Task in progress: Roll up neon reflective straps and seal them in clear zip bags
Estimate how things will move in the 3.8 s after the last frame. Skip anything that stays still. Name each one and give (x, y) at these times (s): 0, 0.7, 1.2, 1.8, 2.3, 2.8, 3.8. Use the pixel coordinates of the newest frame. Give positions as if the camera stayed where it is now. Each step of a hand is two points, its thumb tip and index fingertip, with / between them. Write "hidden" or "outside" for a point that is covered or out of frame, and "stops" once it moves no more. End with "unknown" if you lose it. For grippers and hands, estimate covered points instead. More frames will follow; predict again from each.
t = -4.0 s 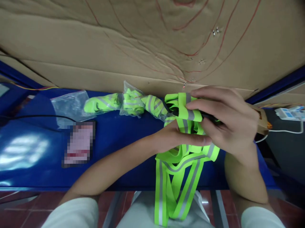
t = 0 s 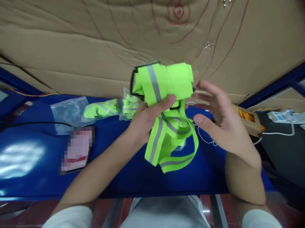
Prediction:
neon reflective strap: (164, 101) (155, 96) (148, 90) (122, 71) (126, 75) (159, 101) (178, 126)
left hand: (181, 96)/(180, 94) (164, 83)/(163, 81) (157, 80)/(154, 74) (127, 59)/(134, 57) (133, 60)/(140, 64) (174, 97)/(176, 97) unknown
right hand: (190, 120)/(196, 83) (178, 117)/(173, 111) (181, 112)/(173, 111) (173, 109)/(168, 110) (173, 117)/(166, 124) (164, 121)/(166, 120) (193, 114)/(185, 109)

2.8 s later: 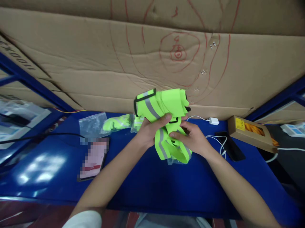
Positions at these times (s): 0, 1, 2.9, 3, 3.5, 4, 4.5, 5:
neon reflective strap: (164, 117) (180, 138) (171, 151) (172, 153) (181, 163) (193, 152) (203, 149) (204, 149)
clear zip bag: (93, 127) (93, 127) (93, 127) (93, 127) (93, 127) (93, 127) (97, 124) (158, 166)
right hand: (169, 133)/(171, 133) (193, 128)/(185, 124) (178, 164)/(169, 150) (179, 167)/(174, 147) (182, 177)/(175, 155) (193, 160)/(191, 147) (202, 155)/(200, 144) (204, 154)/(201, 144)

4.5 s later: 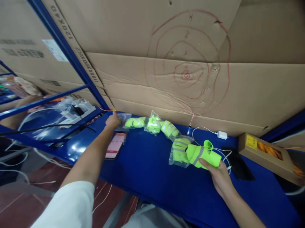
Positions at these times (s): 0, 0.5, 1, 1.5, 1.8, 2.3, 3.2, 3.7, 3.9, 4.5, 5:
neon reflective strap: (203, 156) (203, 156) (204, 155) (200, 158) (202, 157) (195, 165) (191, 171) (189, 172) (189, 173) (191, 173) (188, 175)
clear zip bag: (122, 120) (159, 161) (161, 183) (157, 185) (159, 185) (163, 173) (166, 173) (164, 174) (163, 174) (166, 171) (166, 171)
left hand: (124, 115)/(119, 113) (153, 177)/(168, 176) (166, 218)/(181, 178) outside/(188, 188) outside/(186, 179) (183, 194)/(178, 159) (186, 191)/(187, 162) (186, 185)/(192, 163) (186, 184)/(195, 162) (186, 179)/(198, 165) (183, 181)/(192, 165)
right hand: (200, 160)/(201, 152) (201, 159)/(201, 152) (202, 158)/(203, 150) (199, 161)/(199, 154) (200, 159)/(200, 152) (195, 167)/(192, 159) (189, 174)/(190, 167) (185, 174)/(185, 169) (185, 176)/(184, 175) (186, 180)/(186, 177) (187, 181)/(186, 166)

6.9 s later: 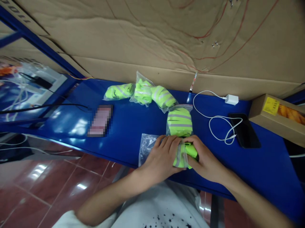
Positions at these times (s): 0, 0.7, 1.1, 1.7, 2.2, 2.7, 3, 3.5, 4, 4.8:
neon reflective strap: (184, 155) (183, 150) (181, 145) (179, 144) (177, 145) (178, 151) (164, 154) (157, 153) (158, 159) (171, 148)
clear zip bag: (162, 151) (163, 151) (163, 147) (163, 149) (162, 149) (163, 153) (161, 155) (161, 154) (160, 159) (172, 145)
left hand: (185, 167)/(182, 141) (192, 159)/(184, 136) (188, 159)/(179, 130) (187, 153)/(174, 130) (183, 155)/(170, 130) (185, 163)/(175, 135) (184, 164)/(181, 137) (187, 163)/(195, 138) (177, 155)/(185, 132) (175, 124)/(182, 133)
right hand: (187, 155)/(183, 144) (184, 145)/(187, 142) (186, 154)/(183, 134) (185, 147)/(192, 145) (180, 153)/(186, 145) (188, 156)/(183, 137) (183, 159)/(172, 151) (186, 158)/(171, 158) (182, 161)/(176, 143) (191, 147)/(195, 151)

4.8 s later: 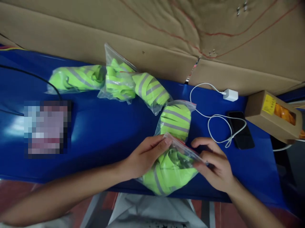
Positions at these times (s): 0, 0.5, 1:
neon reflective strap: (169, 171) (161, 164) (163, 164)
clear zip bag: (170, 165) (162, 159) (164, 160)
left hand: (175, 139)/(183, 147) (156, 132)/(166, 139) (154, 132)/(163, 137)
right hand: (195, 165)/(198, 167) (186, 150)/(186, 142) (190, 150)/(193, 149)

